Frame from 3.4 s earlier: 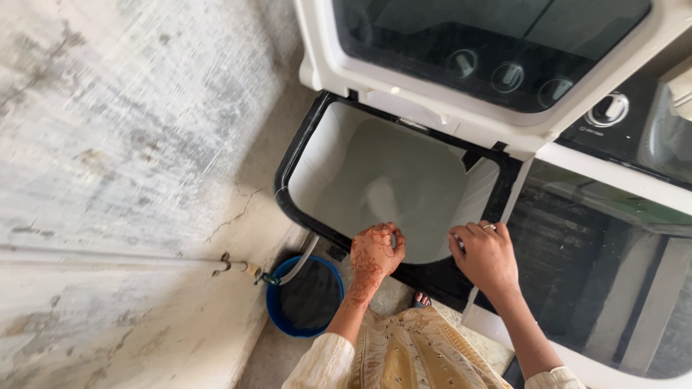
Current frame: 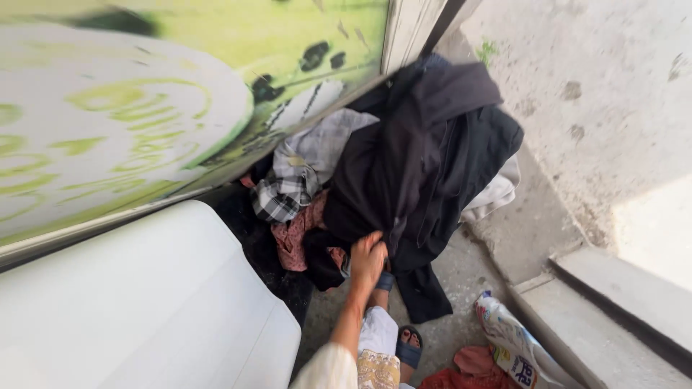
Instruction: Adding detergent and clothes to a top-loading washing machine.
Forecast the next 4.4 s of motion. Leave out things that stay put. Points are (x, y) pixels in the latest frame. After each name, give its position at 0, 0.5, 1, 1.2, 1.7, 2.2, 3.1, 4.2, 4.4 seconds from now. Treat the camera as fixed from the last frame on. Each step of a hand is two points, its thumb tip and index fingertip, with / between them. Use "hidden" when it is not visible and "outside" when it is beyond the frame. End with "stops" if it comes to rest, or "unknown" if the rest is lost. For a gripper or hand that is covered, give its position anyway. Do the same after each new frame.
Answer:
dark purple-brown trousers: (405, 151) (401, 331) outside outside outside outside outside outside outside

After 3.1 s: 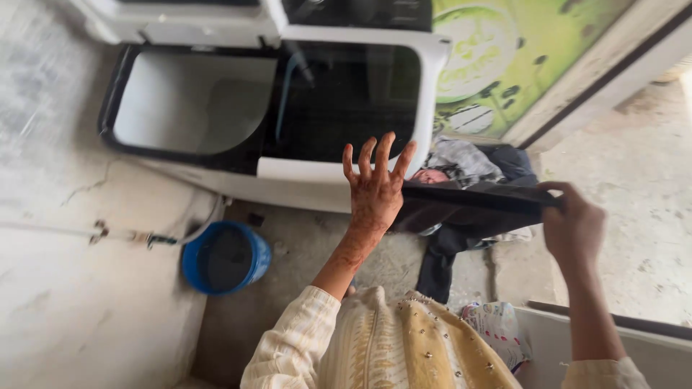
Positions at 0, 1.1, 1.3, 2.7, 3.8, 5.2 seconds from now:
dark purple-brown trousers: (460, 211) (220, 280) (221, 275) (207, 146) (209, 155) (212, 157)
left hand: (387, 172)/(411, 142) (151, 299)/(134, 282) (162, 298)/(147, 283) (178, 127)/(179, 133) (183, 136)/(185, 140) (189, 141)/(186, 141)
right hand: (548, 209)/(539, 188) (274, 239)/(255, 237) (273, 248)/(261, 250) (237, 129)/(217, 106) (234, 134)/(223, 111) (234, 134)/(224, 113)

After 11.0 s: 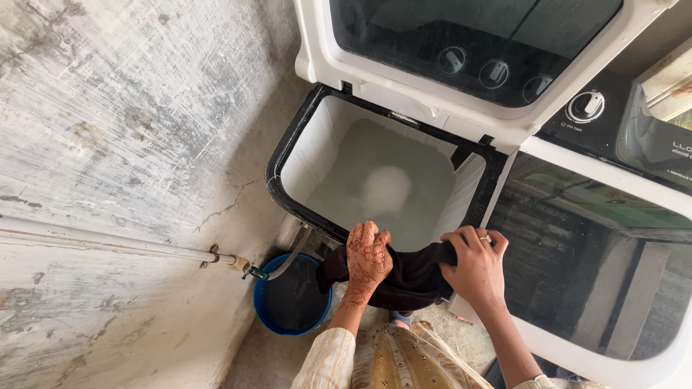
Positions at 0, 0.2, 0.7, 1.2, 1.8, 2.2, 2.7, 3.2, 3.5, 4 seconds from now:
dark purple-brown trousers: (413, 278) (413, 278) (413, 279) (411, 280) (404, 282) (404, 283) (405, 280) (407, 285) (401, 300) (405, 272)
left hand: (383, 238)/(381, 244) (383, 238)/(380, 241) (383, 239)/(381, 241) (385, 238)/(382, 243) (382, 238)/(386, 240) (383, 238)/(386, 237) (383, 237)/(386, 236) (399, 242)/(410, 244) (425, 227)/(429, 232) (396, 215)/(396, 224)
right hand: (444, 263)/(446, 240) (445, 264)/(446, 241) (447, 263)/(446, 242) (447, 264)/(446, 242) (452, 271)/(441, 240) (448, 277)/(441, 244) (448, 276)/(442, 244) (448, 255)/(437, 233) (450, 250)/(436, 224) (614, 130)/(613, 125)

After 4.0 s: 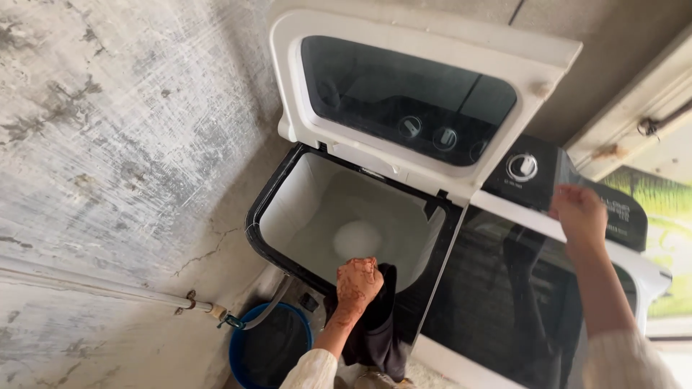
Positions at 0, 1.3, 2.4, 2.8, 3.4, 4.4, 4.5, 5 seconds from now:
dark purple-brown trousers: (376, 324) (389, 319) (395, 319) (398, 320) (397, 321) (371, 318) (356, 300) (363, 147)
washing machine timer knob: (410, 126) (436, 111) (431, 119) stops
left hand: (370, 267)/(369, 276) (384, 262)/(386, 263) (386, 256)/(389, 257) (385, 260)/(390, 256) (390, 255)/(391, 256) (325, 277)/(332, 277) (278, 277)/(282, 273) outside
right hand: (554, 196)/(555, 192) (435, 115)/(429, 110) (442, 112)/(441, 100) (441, 113)/(439, 102) (447, 113)/(440, 100) (378, 287)/(371, 266) (377, 267)/(372, 258) outside

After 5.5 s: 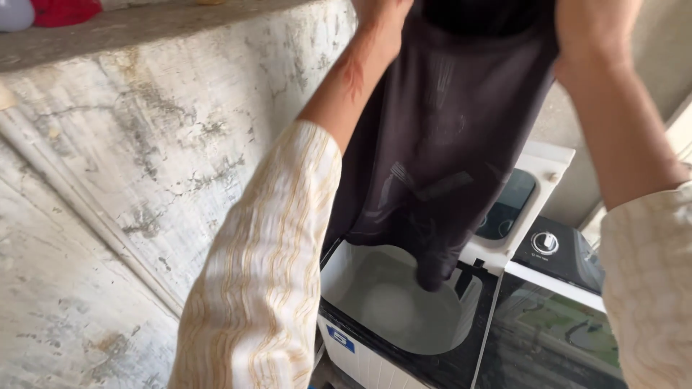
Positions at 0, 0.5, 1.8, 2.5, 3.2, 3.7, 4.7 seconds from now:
dark purple-brown trousers: (443, 140) (426, 218) (411, 303) (411, 303) hidden hidden hidden
left hand: outside (447, 57)/(454, 40) (425, 361)/(432, 338) outside outside outside outside
right hand: outside (503, 82)/(508, 83) (474, 351)/(472, 335) outside outside outside outside

